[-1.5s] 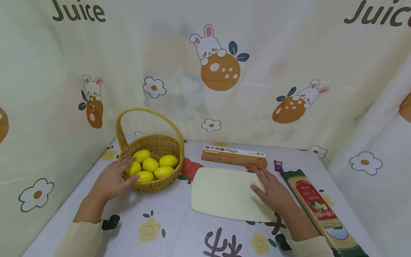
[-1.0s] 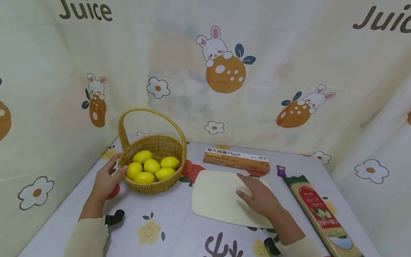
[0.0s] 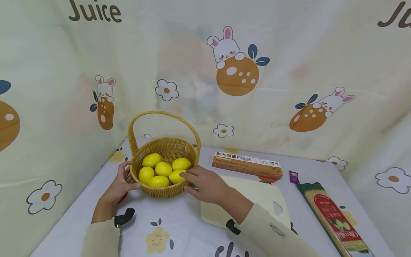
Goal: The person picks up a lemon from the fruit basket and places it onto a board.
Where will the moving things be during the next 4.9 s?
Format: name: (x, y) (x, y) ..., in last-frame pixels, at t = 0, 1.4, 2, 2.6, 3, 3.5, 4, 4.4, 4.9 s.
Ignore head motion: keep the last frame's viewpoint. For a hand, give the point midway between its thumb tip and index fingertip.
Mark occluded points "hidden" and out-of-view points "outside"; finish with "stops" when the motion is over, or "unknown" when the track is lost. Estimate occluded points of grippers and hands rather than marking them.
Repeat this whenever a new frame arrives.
yellow lemon: (177, 176) (179, 173) (178, 173) (177, 173) (176, 170) (178, 167) (197, 168) (207, 172) (215, 176)
right hand: (190, 180) (189, 171) (189, 171) (186, 171) (183, 168) (184, 165) (202, 167) (211, 171) (220, 174)

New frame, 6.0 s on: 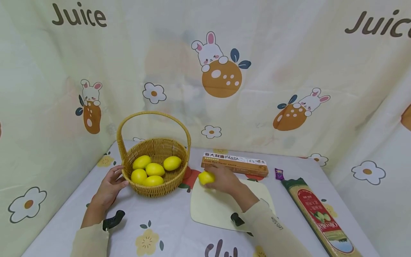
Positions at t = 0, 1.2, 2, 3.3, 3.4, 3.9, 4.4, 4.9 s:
right hand: (211, 176) (211, 175) (194, 170) (161, 177) (159, 178) (158, 177) (160, 174) (163, 172)

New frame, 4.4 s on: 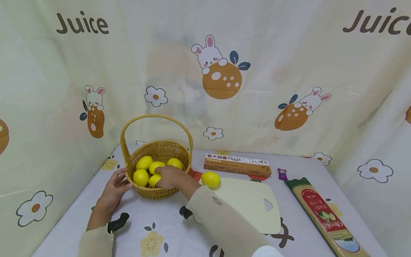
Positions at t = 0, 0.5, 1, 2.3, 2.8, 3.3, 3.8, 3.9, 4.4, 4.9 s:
yellow lemon: (155, 181) (158, 176) (167, 172) (195, 168) (214, 169) (225, 174) (232, 178) (233, 179) (234, 183) (234, 184)
right hand: (163, 176) (165, 174) (174, 170) (202, 166) (220, 168) (230, 171) (237, 177) (238, 177) (240, 181) (239, 182)

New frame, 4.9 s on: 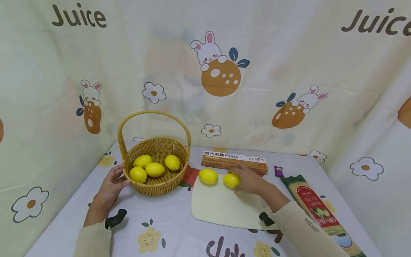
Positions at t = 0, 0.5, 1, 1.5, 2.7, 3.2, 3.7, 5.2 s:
right hand: (236, 179) (237, 178) (228, 176) (198, 177) (159, 173) (148, 173) (146, 175) (154, 175)

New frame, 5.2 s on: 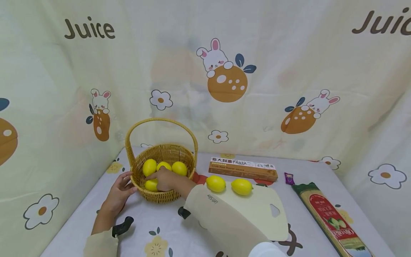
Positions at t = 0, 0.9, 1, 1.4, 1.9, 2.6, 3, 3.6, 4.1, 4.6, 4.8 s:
yellow lemon: (152, 185) (156, 184) (156, 183) (161, 179) (166, 176) (175, 174) (182, 173) (194, 172) (210, 173) (225, 174) (231, 173)
right hand: (161, 182) (166, 180) (167, 179) (170, 178) (174, 175) (182, 172) (189, 172) (201, 172) (216, 173) (231, 174) (236, 173)

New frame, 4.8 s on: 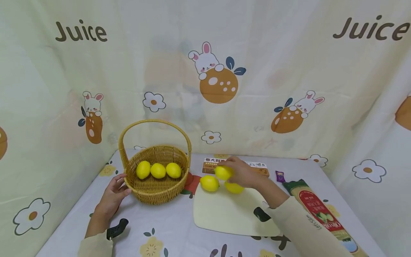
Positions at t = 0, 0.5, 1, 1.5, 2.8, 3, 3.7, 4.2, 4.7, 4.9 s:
yellow lemon: (224, 172) (235, 170) (249, 173) (257, 181) (262, 189) (262, 189) (262, 189) stops
right hand: (229, 172) (240, 169) (254, 173) (261, 180) (266, 188) (267, 188) (264, 185) (253, 179) (230, 179) (220, 179)

